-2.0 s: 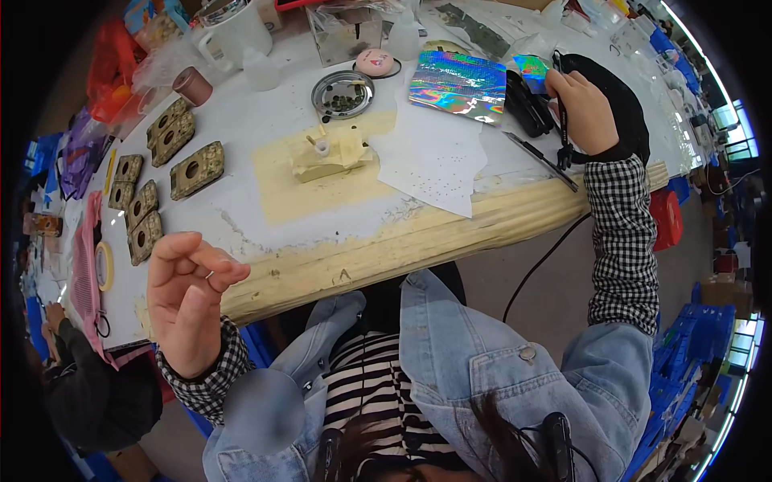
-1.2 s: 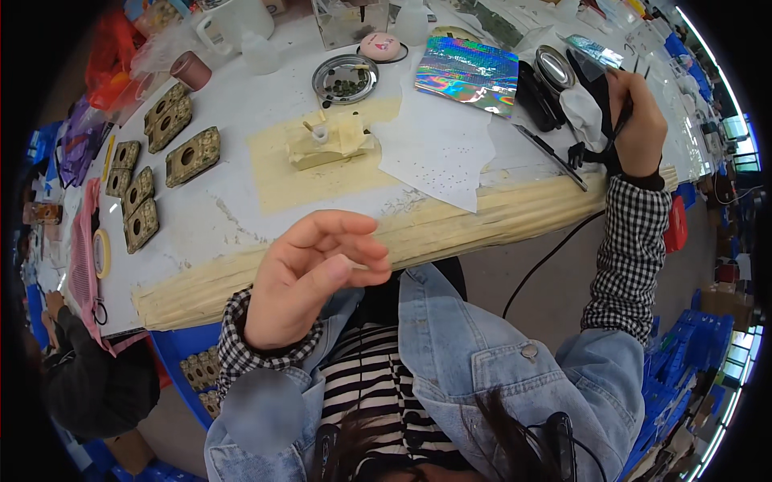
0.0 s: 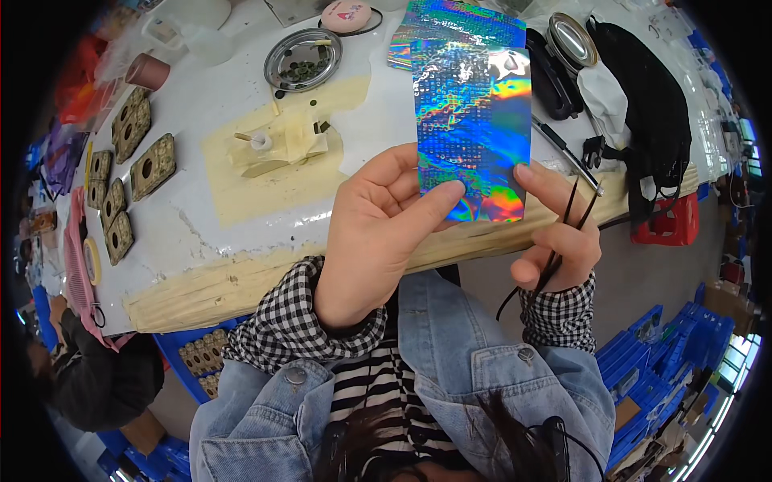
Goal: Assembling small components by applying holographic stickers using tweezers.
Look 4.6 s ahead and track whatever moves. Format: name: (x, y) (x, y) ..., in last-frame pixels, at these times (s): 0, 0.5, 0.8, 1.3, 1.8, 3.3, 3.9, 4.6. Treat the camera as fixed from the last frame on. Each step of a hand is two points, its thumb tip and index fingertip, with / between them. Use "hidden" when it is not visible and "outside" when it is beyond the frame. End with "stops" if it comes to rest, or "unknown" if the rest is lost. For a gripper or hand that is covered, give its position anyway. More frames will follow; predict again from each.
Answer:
small holographic sticker sheet: (473, 135) (450, 127) (443, 125) (436, 124) (478, 150) (484, 205) (443, 156) (448, 196)
black tweezers: (563, 237) (555, 209) (534, 236) (565, 250) (598, 267) (570, 266) (514, 250) (617, 208)
clear plastic film: hidden hidden hidden hidden hidden hidden (451, 169) (491, 169)
left hand: (454, 187)/(451, 152) (446, 185)/(431, 142) (442, 180)/(427, 140) (440, 178)/(420, 138) (434, 181)/(452, 145) (398, 206)/(463, 183) (392, 185)/(432, 160) (381, 187)/(425, 179)
right hand: (497, 276)/(545, 227) (491, 288)/(526, 204) (484, 280)/(543, 186) unknown

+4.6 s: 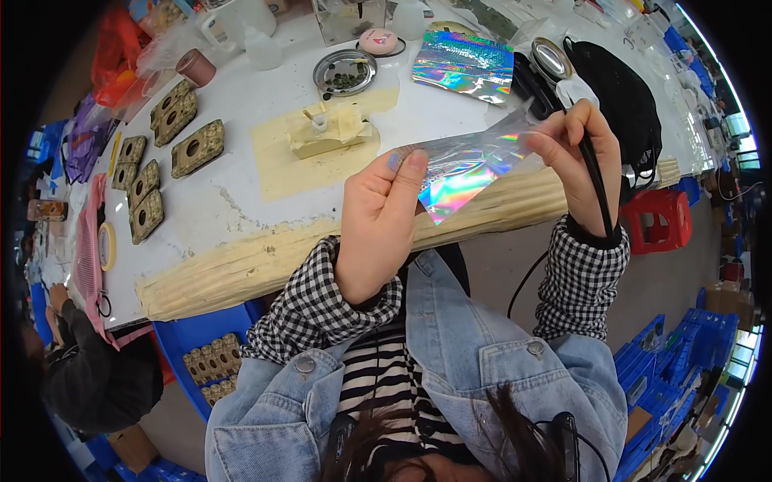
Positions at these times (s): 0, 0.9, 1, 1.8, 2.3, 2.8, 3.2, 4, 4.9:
small holographic sticker sheet: (464, 166) (454, 135) (455, 135) (451, 137) (450, 139) (449, 141) (450, 138) (487, 156) (457, 131)
black tweezers: (591, 166) (614, 91) (616, 88) (635, 82) (636, 81) (642, 90) (624, 83) (615, 148) (555, 131)
clear plastic film: (495, 145) (516, 96) (517, 94) (585, 50) (586, 51) (591, 51) hidden hidden hidden
left hand: (417, 155)/(447, 155) (419, 154)/(442, 148) (420, 155)/(441, 147) (402, 157)/(426, 145) unknown
right hand: (530, 136)/(573, 143) (565, 70)/(593, 78) (569, 67)/(595, 76) (607, 64)/(618, 67) (605, 55)/(621, 65) (611, 65)/(625, 71) (602, 66)/(616, 73) (597, 80)/(555, 97) (507, 111)/(537, 116)

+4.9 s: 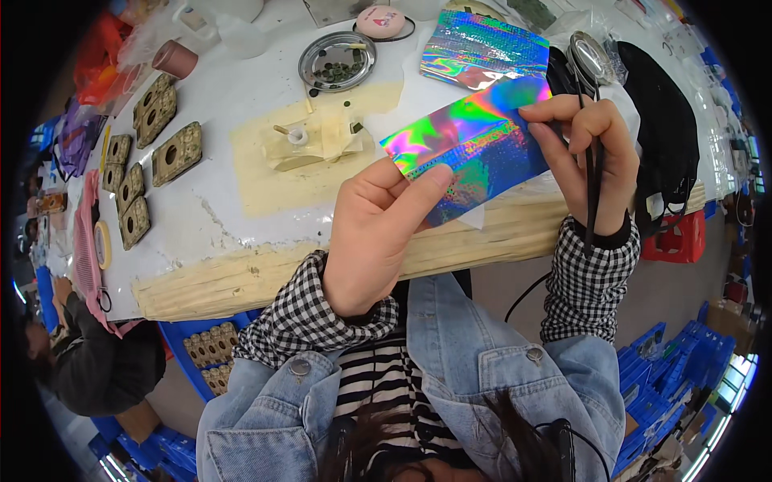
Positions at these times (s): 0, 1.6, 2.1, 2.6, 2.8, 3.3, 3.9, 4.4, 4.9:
small holographic sticker sheet: (470, 147) (440, 109) (437, 114) stops
black tweezers: (592, 163) (507, 212) (508, 213) (508, 214) (508, 214) (506, 223) (504, 225) (504, 227) (504, 238)
left hand: (441, 171)/(450, 153) (439, 154)/(429, 130) stops
right hand: (537, 126)/(573, 141) (472, 196)/(488, 165) (476, 191)/(490, 167) (469, 191)/(486, 166) (469, 190)/(485, 166) (465, 195)/(480, 174) (465, 198)/(477, 178) (464, 197)/(476, 176) (460, 208)/(470, 181)

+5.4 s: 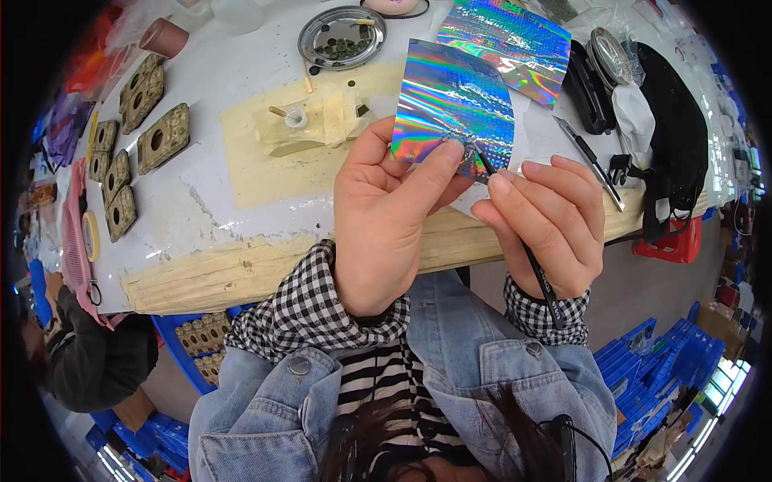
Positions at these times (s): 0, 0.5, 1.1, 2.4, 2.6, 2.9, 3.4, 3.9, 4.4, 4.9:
small holographic sticker sheet: (455, 105) (445, 107) (445, 107) (453, 105) (454, 106) (457, 109) (456, 109) (451, 106) (441, 107) (440, 110)
black tweezers: (526, 245) (554, 232) (567, 205) (535, 234) (534, 235) (530, 238) (528, 240) (539, 250) (547, 239) (555, 241)
left hand: (451, 145)/(432, 117) (443, 143)/(422, 114) (440, 143)/(420, 113) (450, 151)/(430, 115) (451, 151)/(430, 117) (451, 150)/(426, 115) (450, 150)/(426, 115) (446, 147)/(423, 114) (436, 142)/(410, 111) (435, 142)/(409, 109)
right hand: (475, 209)/(492, 183) (518, 201)/(529, 180) (523, 188)/(538, 168) (482, 206)/(497, 173) (481, 206)/(497, 173) (479, 206)/(494, 176) (478, 207)/(490, 178) (486, 210)/(502, 182) (522, 203)/(522, 181) (538, 206)/(527, 174)

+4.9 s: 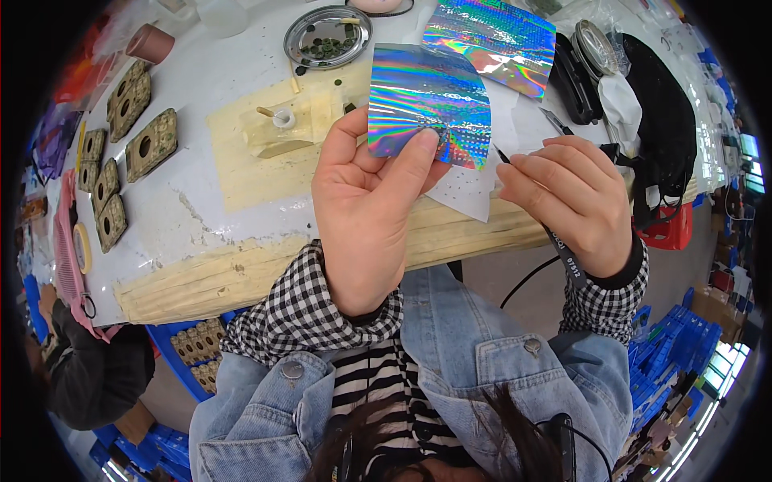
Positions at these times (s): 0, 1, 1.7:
black tweezers: (549, 231) (529, 223) (526, 221)
right hand: (530, 198)/(518, 166) (472, 195)/(484, 164) (472, 193)/(481, 160)

